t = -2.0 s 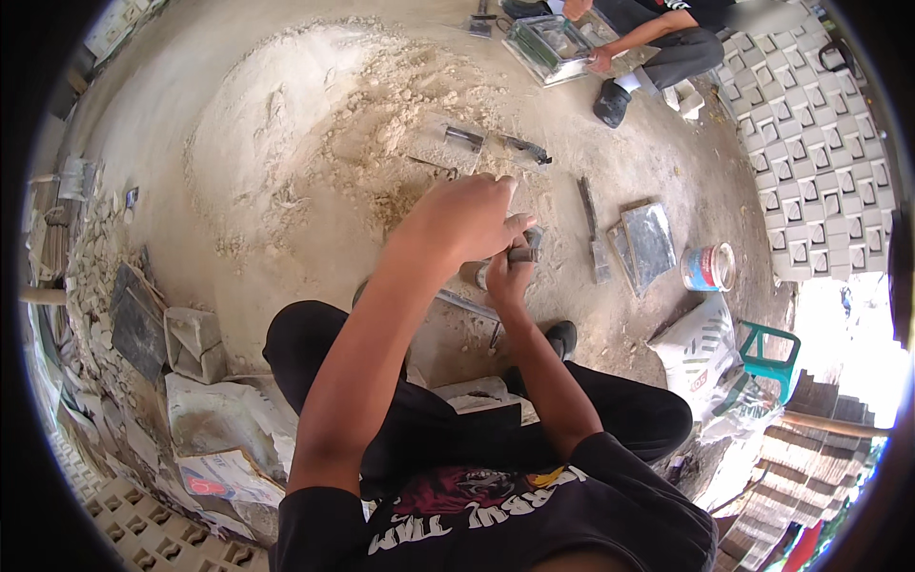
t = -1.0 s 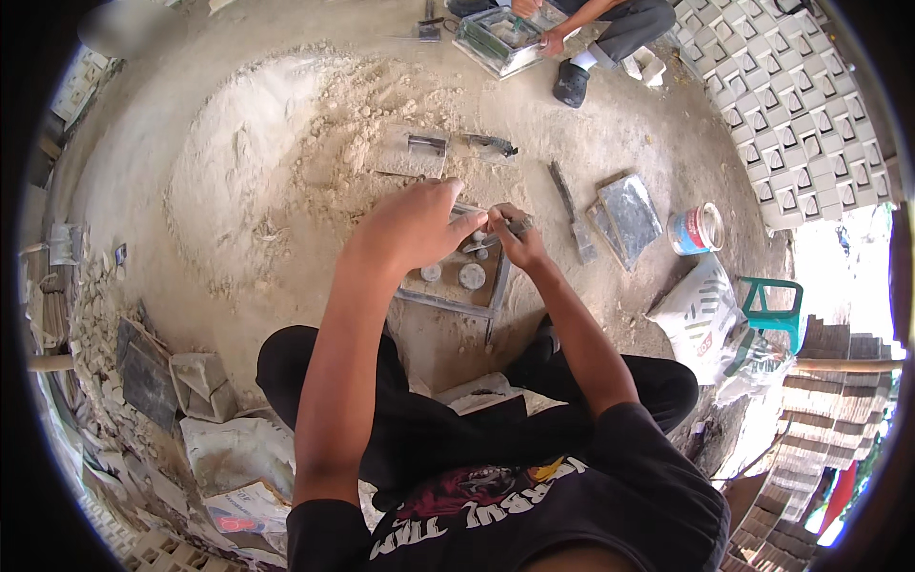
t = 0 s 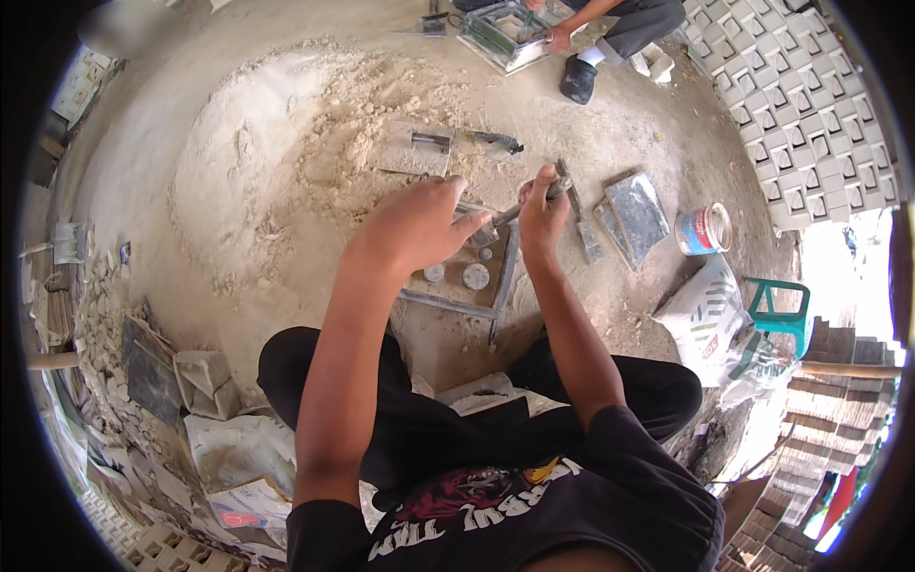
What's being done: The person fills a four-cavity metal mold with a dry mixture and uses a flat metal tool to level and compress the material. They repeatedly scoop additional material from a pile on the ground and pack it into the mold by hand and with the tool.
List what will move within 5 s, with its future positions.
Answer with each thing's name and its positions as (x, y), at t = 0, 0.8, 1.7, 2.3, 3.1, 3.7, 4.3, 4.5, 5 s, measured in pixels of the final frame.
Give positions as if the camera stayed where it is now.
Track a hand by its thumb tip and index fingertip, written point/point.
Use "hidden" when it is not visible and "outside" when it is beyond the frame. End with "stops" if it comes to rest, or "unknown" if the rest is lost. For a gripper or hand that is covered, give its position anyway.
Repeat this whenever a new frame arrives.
metal tamper with handle: (515, 212) (494, 239) (546, 226) (535, 202) (482, 204) (542, 195) (554, 150) (509, 175) (481, 192)
left hand: (482, 219)/(453, 186) (483, 221)/(452, 190) (490, 174)/(477, 158) (455, 210)/(445, 189) (404, 231)/(395, 240) (408, 209)/(402, 229) (428, 185)/(407, 186) (399, 174)/(377, 173) (416, 191)/(397, 185)
right hand: (547, 169)/(531, 197) (483, 214)/(491, 234) (569, 176)/(572, 212) (515, 176)/(526, 194) (469, 199)/(477, 194) (533, 170)/(543, 169) (550, 124)/(564, 123) (506, 142)/(526, 139) (464, 159)/(483, 145)

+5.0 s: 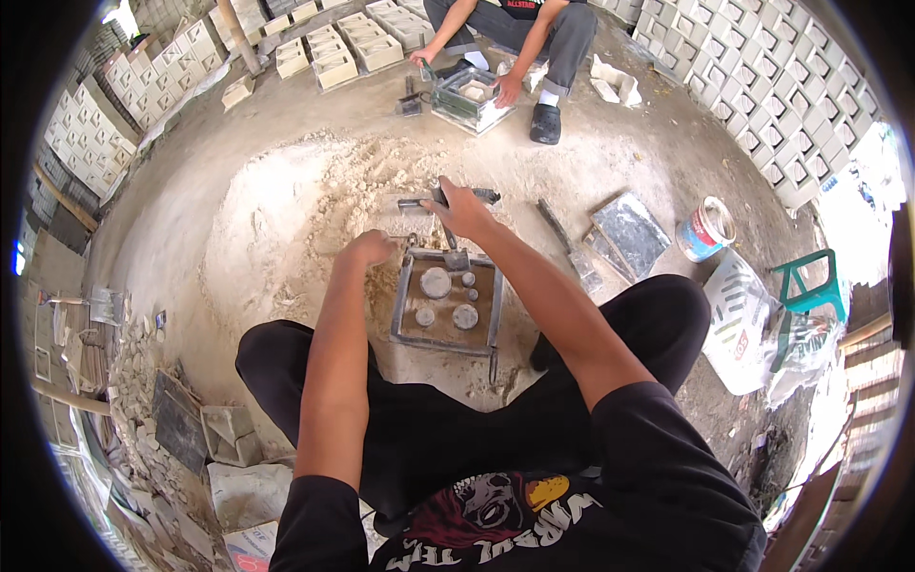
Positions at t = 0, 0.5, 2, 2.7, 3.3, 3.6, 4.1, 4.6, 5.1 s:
metal tamper with handle: (448, 232) (469, 227) (468, 232) (467, 251) (473, 229) (468, 252) (476, 262) (490, 266) (492, 234)
left hand: (399, 244)/(385, 243) (398, 234)/(389, 229) (398, 285)/(399, 305) (399, 291)/(398, 304) (400, 291)/(397, 303) (397, 290)/(398, 306) (396, 291)/(398, 311) (399, 288)/(402, 309) (405, 285)/(401, 298)
right hand: (425, 204)/(443, 191) (453, 181)/(462, 199) (449, 206)/(457, 237) (447, 213)/(458, 245) (465, 198)/(482, 221) (449, 243)/(460, 258) (451, 256)/(464, 270) (472, 259)/(484, 268) (500, 180)/(510, 205)

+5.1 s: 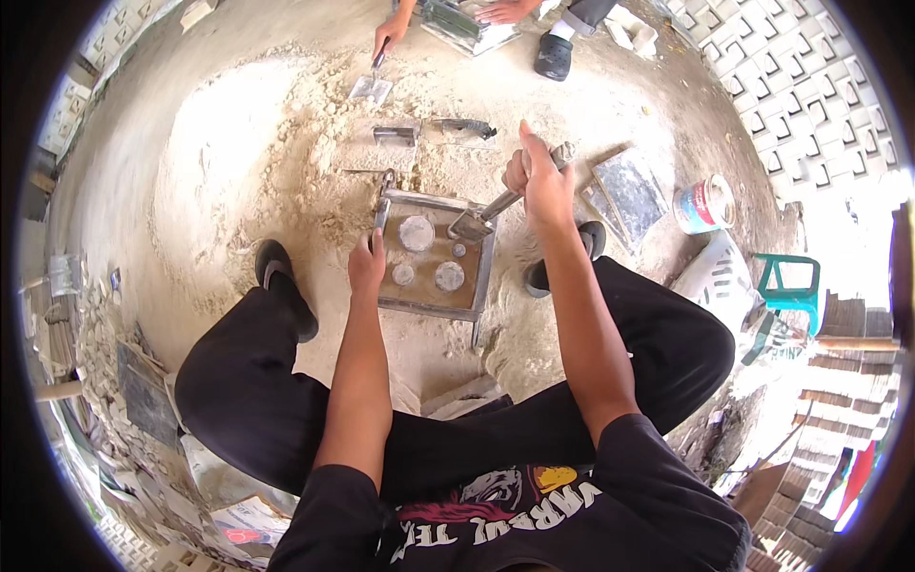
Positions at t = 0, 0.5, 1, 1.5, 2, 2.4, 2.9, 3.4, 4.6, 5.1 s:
metal tamper with handle: (505, 199) (502, 207) (504, 200) (486, 209) (485, 211) (454, 217) (448, 224) (455, 231) (443, 244) (434, 245)
right hand: (523, 130)/(533, 166) (507, 150)/(499, 189) (498, 150)/(503, 190) (478, 165)/(480, 203) (483, 162)/(499, 199) (409, 200)/(435, 223) (408, 200)/(418, 224) (415, 199)/(438, 226) (448, 193)/(469, 231) (430, 208)/(442, 240)

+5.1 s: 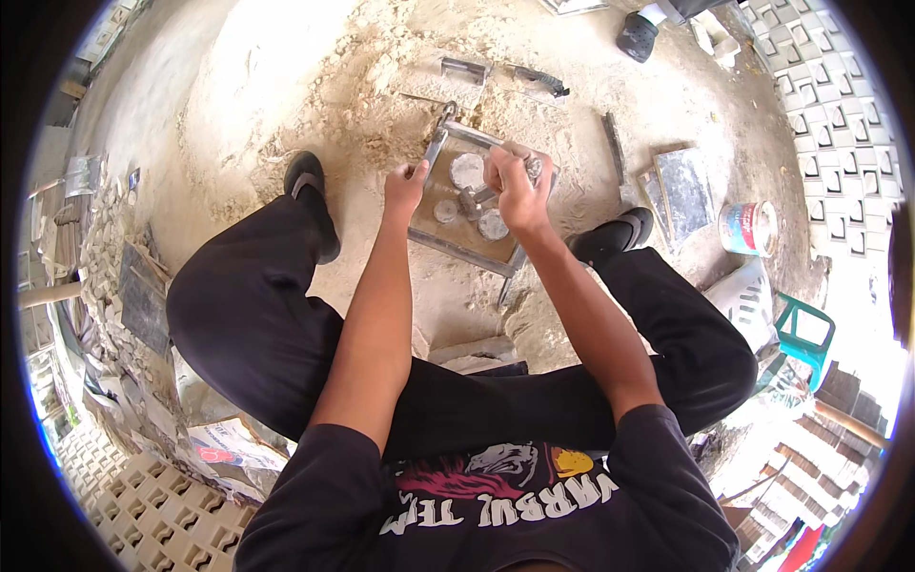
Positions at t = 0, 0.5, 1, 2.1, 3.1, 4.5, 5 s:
metal tamper with handle: (497, 187) (499, 196) (491, 210) (599, 131) (539, 122) (543, 155) (543, 155)
flat metal plate with handle: (452, 79) (452, 79) (452, 79) (452, 79) (452, 79) (445, 66) (500, 86)
left hand: (428, 162)/(421, 177) (426, 163)/(419, 176) (426, 164)/(423, 171) (447, 123)/(431, 127) (448, 127)/(426, 114) (453, 125)/(437, 114) (393, 130)/(409, 137)
right hand: (502, 147)/(507, 184) (505, 154)/(507, 187) (469, 195)/(477, 205) (641, 42)/(622, 74) (521, 109)/(535, 111) (453, 78)/(471, 76) (496, 95)/(514, 95)

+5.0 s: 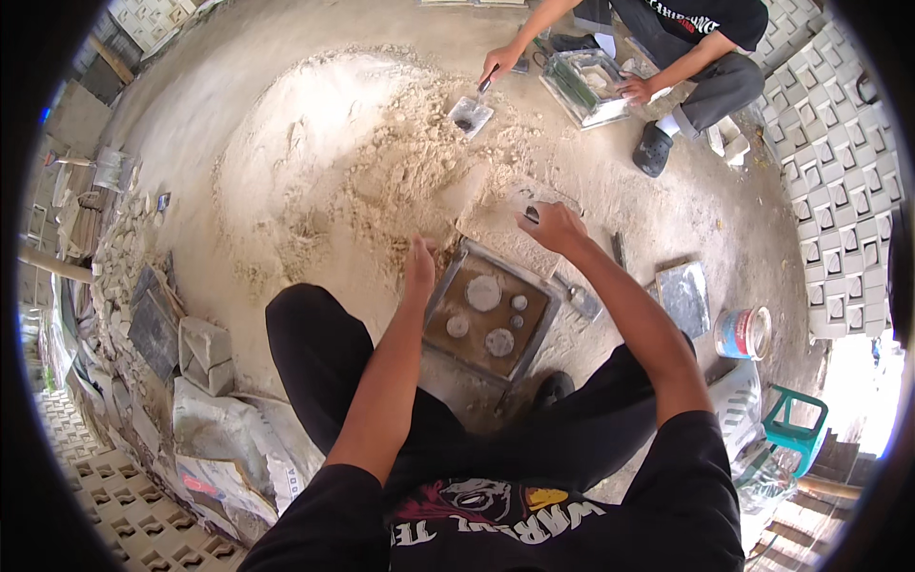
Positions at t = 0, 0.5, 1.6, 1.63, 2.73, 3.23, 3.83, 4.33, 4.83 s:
flat metal plate with handle: (522, 222) (491, 324) (492, 328) (491, 329) (543, 307) (560, 315) (587, 328) (563, 318) (570, 320)
left hand: (420, 236)/(433, 242) (437, 257)/(452, 254) (450, 263)/(457, 266) (448, 263)/(457, 266) (462, 332)/(442, 310) (457, 292)/(443, 301) (452, 292)/(443, 292) (456, 296)/(451, 291) (459, 253)/(458, 250)
right hand: (517, 221)/(533, 219) (484, 313)/(507, 309) (482, 314)/(494, 308) (482, 315)/(493, 309) (549, 284)/(546, 274) (566, 291)/(562, 282) (576, 308)/(580, 301) (550, 297)/(558, 290) (558, 298)/(567, 292)

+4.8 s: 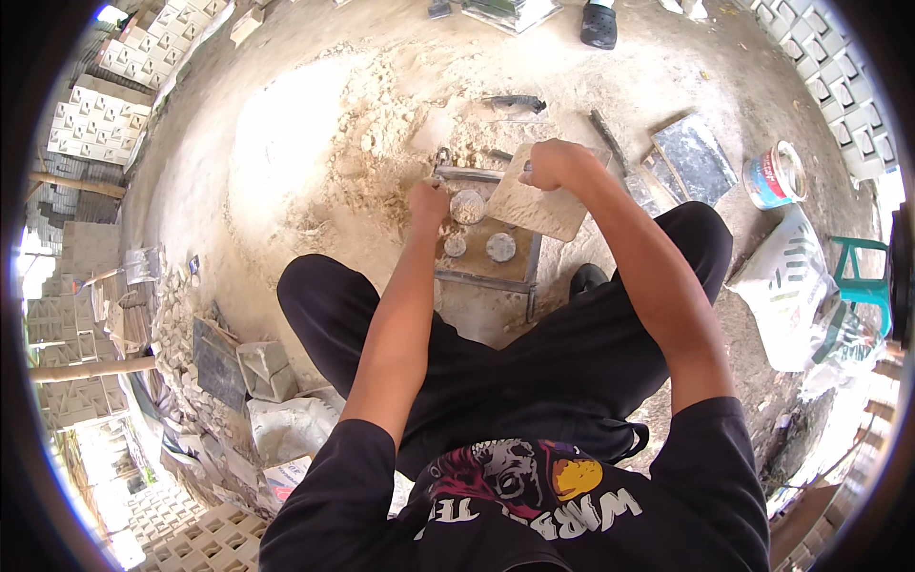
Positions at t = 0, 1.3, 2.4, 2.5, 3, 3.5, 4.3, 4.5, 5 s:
flat metal plate with handle: (543, 192) (495, 136) (454, 124) (461, 119) (525, 139) (490, 136) (492, 96) (471, 105) (456, 120)
left hand: (443, 185)/(442, 184) (439, 173)/(433, 172) (439, 182)/(436, 184) (439, 180)/(437, 182) (434, 170)/(435, 162) (459, 187)/(446, 173) (433, 197)/(432, 203) stops
right hand: (534, 181)/(545, 174) (491, 125)/(515, 119) (458, 118)/(467, 116) (467, 113)/(472, 107) (535, 136)/(543, 127) (497, 154)/(502, 153) (487, 98)/(499, 86) (462, 106)/(478, 95) (448, 118)/(464, 108)

